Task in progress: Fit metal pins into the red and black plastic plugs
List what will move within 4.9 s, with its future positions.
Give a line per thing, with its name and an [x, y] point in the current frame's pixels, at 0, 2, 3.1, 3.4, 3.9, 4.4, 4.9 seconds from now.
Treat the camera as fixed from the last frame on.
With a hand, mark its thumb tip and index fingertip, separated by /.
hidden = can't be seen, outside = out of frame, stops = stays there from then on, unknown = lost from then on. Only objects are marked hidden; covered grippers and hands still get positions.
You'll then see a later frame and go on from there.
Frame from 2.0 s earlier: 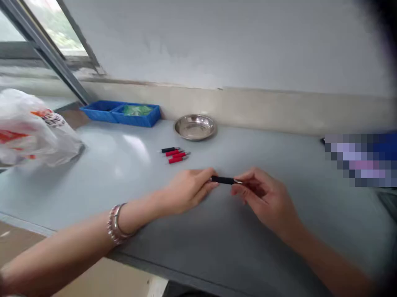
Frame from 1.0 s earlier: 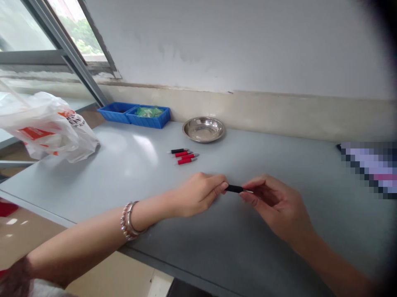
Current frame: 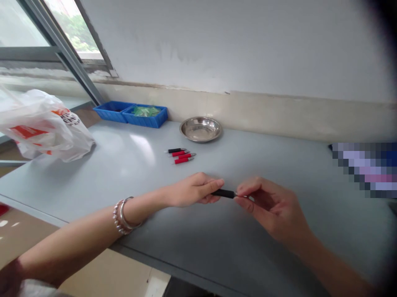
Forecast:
black pen-shaped plug: [223, 194] [177, 142] hidden hidden hidden [181, 159] [181, 159]
black pen-shaped plug: [174, 150] [174, 150] [174, 150] [175, 156] [175, 148] [182, 140] [182, 137]
small metal tip: [238, 196] [254, 172] hidden hidden hidden [253, 177] [253, 177]
small metal tip: [183, 149] hidden hidden hidden hidden [186, 139] [186, 135]
left hand: [227, 181]/[211, 204] [174, 142]/[173, 140] [175, 156]/[176, 152] [175, 160]/[176, 155] [177, 149]/[176, 148] [180, 143]/[179, 142] [180, 139]/[181, 137]
right hand: [239, 197]/[242, 201] [259, 177]/[253, 174] [251, 181]/[249, 178] unknown

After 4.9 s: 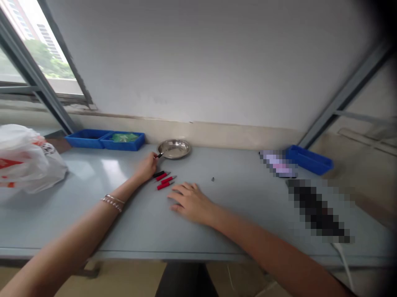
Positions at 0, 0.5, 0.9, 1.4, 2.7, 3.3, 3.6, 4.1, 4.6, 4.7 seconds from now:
black pen-shaped plug: [158, 156] [149, 151] [151, 152] [154, 153] [150, 148] [181, 163] [188, 172] stops
small metal tip: [161, 153] [152, 147] [154, 148] hidden [154, 143] [187, 163] hidden hidden hidden hidden
left hand: [157, 158]/[157, 157] [146, 152]/[149, 156] [151, 151]/[153, 157] [152, 152]/[154, 157] [159, 152]/[152, 150] [181, 166]/[175, 168] [190, 176]/[184, 178] stops
right hand: [170, 208]/[168, 200] [168, 200]/[167, 188] [166, 205]/[163, 193] [170, 199]/[168, 186] [177, 193]/[176, 177] [194, 172]/[190, 175] [195, 171]/[196, 187] [197, 167]/[199, 183] [194, 172]/[195, 178] [194, 170]/[196, 179]

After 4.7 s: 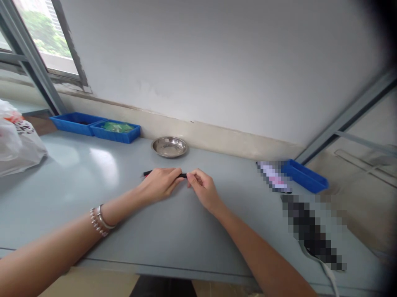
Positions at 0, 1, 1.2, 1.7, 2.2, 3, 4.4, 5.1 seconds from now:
black pen-shaped plug: [183, 176] [182, 175] [183, 176] [184, 177] [184, 177] [182, 174] [183, 173] [148, 162]
small metal tip: hidden [190, 175] [190, 176] [190, 176] [190, 177] [191, 177] [209, 167] hidden
left hand: [183, 180]/[176, 183] [183, 180]/[177, 182] [184, 181]/[177, 183] [184, 181]/[178, 185] [184, 180]/[178, 186] [182, 178]/[177, 182] [182, 177]/[181, 174] [148, 163]/[146, 163]
right hand: [189, 175]/[190, 184] [188, 177]/[188, 178] [188, 176]/[190, 179] [188, 177]/[191, 180] [188, 179]/[192, 179] [190, 176]/[193, 177] [207, 169]/[206, 172] [196, 176]/[195, 180]

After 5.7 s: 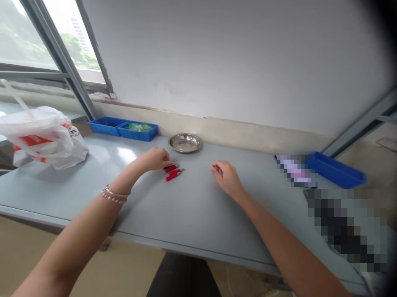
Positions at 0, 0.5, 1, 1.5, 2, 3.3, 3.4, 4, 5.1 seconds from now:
red pen-shaped plug: [172, 177] [174, 178] [196, 172] [200, 168] [200, 164] [165, 159] [165, 159] hidden [165, 162]
red pen-shaped plug: [174, 172] [174, 172] [174, 172] [174, 172] [174, 172] [174, 172] [174, 172] [173, 171] [202, 170]
small metal tip: [180, 173] [181, 177] [204, 169] [208, 168] [208, 164] [234, 166] [235, 166] [232, 173] hidden
small metal tip: [182, 169] [182, 169] [182, 169] [182, 169] [182, 169] [182, 169] [182, 169] [179, 167] [210, 171]
left hand: [174, 164]/[166, 167] [169, 182]/[162, 182] [190, 176]/[186, 178] [195, 170]/[195, 168] [195, 166]/[196, 166] [162, 160]/[161, 161] [163, 161]/[161, 162] [176, 168]/[169, 168] [197, 171]/[199, 172]
right hand: [212, 167]/[212, 172] [213, 167]/[212, 171] [207, 166]/[208, 178] [209, 165]/[212, 176] [208, 165]/[209, 169] [237, 169]/[234, 168] [238, 170]/[235, 169] [233, 176]/[232, 172] [209, 172]/[209, 175]

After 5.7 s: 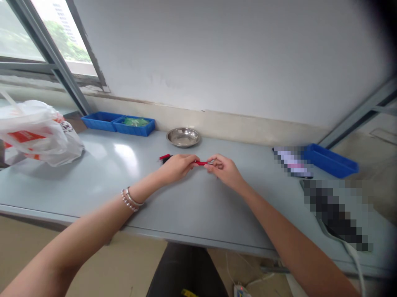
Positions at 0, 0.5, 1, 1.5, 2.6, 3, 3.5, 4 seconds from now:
red pen-shaped plug: [202, 163] [201, 166] [201, 168] [170, 142] hidden hidden [164, 155] [164, 155]
red pen-shaped plug: [170, 163] [170, 163] [170, 163] [170, 163] [170, 162] [174, 164] [203, 164] [202, 161]
small metal tip: [210, 163] [209, 165] [218, 158] [225, 152] hidden hidden hidden hidden
small metal tip: hidden hidden hidden [178, 160] [180, 162] [181, 163] [194, 162] [210, 161]
left hand: [196, 165]/[198, 165] [198, 165]/[193, 173] [199, 167]/[191, 175] [167, 144]/[169, 145] [171, 163]/[168, 164] [175, 166]/[169, 167] [200, 168]/[199, 166] [197, 163]/[198, 163]
right hand: [206, 166]/[208, 165] [207, 167]/[209, 167] [205, 165]/[207, 167] [224, 153]/[225, 153] [220, 164]/[219, 166] [220, 155]/[218, 159] [209, 160]/[215, 173] [207, 163]/[209, 164]

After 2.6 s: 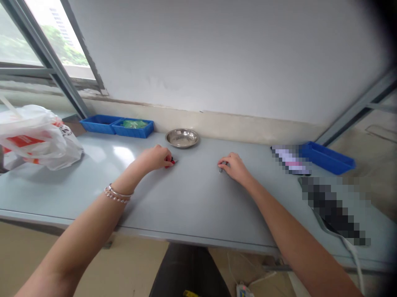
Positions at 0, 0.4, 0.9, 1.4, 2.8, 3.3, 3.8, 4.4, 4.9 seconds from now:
red pen-shaped plug: [169, 163] [173, 165] [202, 164] [201, 161] [197, 165] [164, 144] [162, 153] [164, 156] hidden
small metal tip: [179, 163] [180, 164] [193, 162] [208, 161] [205, 166] [212, 160] [214, 167] hidden hidden
left hand: [171, 164]/[167, 165] [174, 167]/[168, 168] [199, 169]/[198, 166] [196, 163]/[197, 163] [195, 160]/[195, 168] [160, 144]/[162, 145] [157, 154]/[159, 153] [166, 152]/[165, 153] [172, 170]/[170, 170]
right hand: [219, 164]/[218, 165] [218, 155]/[217, 159] [207, 160]/[214, 172] [206, 163]/[208, 164] [204, 167]/[206, 168] [214, 163]/[209, 162] [213, 168]/[213, 169] [215, 164]/[215, 163] [221, 167]/[223, 168]

